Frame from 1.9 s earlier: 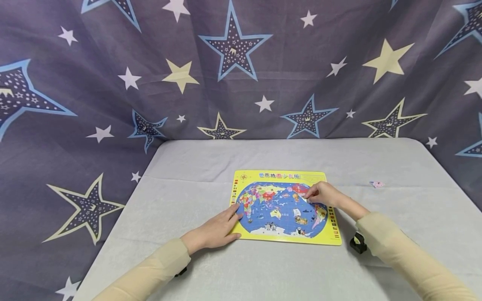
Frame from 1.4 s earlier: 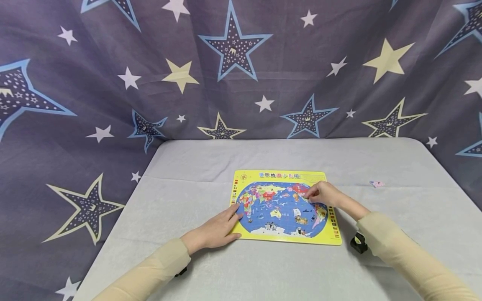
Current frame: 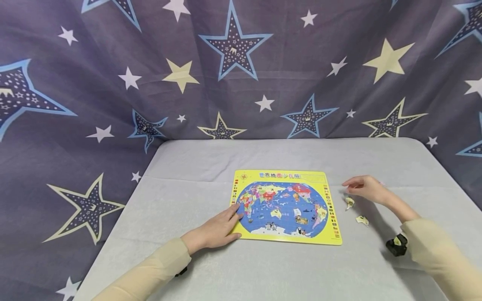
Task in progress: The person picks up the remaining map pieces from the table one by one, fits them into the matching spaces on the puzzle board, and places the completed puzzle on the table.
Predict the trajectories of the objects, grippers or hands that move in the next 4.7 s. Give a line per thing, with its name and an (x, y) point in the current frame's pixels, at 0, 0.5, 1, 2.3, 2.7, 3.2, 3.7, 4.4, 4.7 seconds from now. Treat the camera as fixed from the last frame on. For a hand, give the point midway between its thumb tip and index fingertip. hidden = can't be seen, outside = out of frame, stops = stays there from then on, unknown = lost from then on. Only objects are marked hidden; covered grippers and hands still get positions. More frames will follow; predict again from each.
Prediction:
right hand: (340, 188) (352, 186) (363, 181) (368, 182) (368, 183) (368, 184) (369, 184) (372, 181) (370, 180)

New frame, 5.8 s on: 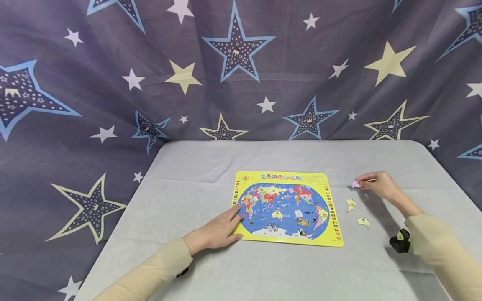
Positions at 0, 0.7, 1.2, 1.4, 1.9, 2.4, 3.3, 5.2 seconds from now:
pink map puzzle piece: (355, 184) (339, 184) (330, 185) (328, 186) (321, 186) (319, 185) (319, 182) (306, 193)
right hand: (352, 182) (337, 183) (329, 183) (326, 182) (320, 181) (315, 179) (315, 179) (301, 191)

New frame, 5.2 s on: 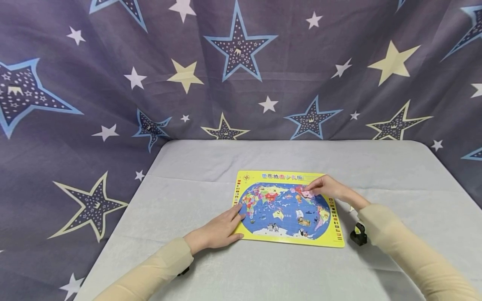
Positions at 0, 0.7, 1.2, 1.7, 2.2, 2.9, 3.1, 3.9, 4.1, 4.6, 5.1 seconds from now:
right hand: (302, 191) (302, 192) (302, 193) (302, 194) (302, 195) (304, 197) (304, 197) (308, 195) (312, 194) (327, 196) (341, 199)

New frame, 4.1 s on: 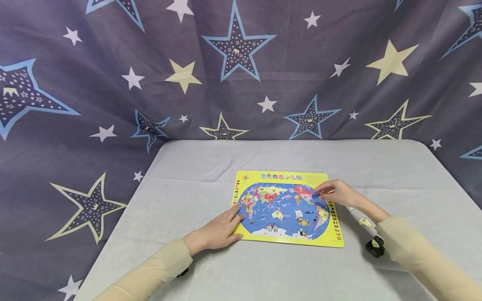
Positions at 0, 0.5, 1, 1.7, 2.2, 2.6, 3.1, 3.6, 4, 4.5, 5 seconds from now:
right hand: (312, 194) (326, 196) (340, 199) (345, 202) (344, 202) (344, 202) (343, 204) (344, 205) (344, 204) (347, 200) (346, 198)

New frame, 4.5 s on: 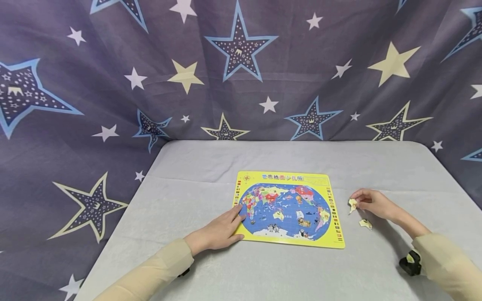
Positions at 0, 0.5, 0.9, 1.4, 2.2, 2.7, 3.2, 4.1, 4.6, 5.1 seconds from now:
yellow South America puzzle piece: (352, 204) (351, 203) (347, 203) (341, 203) (331, 207) (327, 209) (326, 211) stops
right hand: (348, 201) (347, 199) (343, 198) (337, 200) (327, 203) (323, 204) (321, 206) (319, 210) stops

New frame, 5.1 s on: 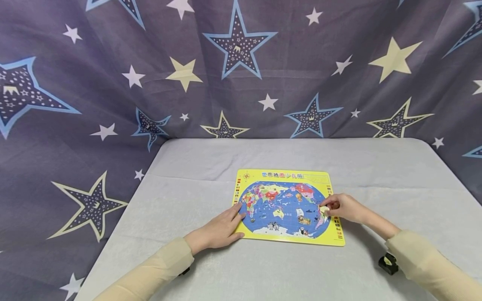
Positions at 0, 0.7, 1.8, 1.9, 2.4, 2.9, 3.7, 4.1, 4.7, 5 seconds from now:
right hand: (316, 209) (316, 210) (324, 211) (327, 210) (340, 210) (352, 216) (357, 220) stops

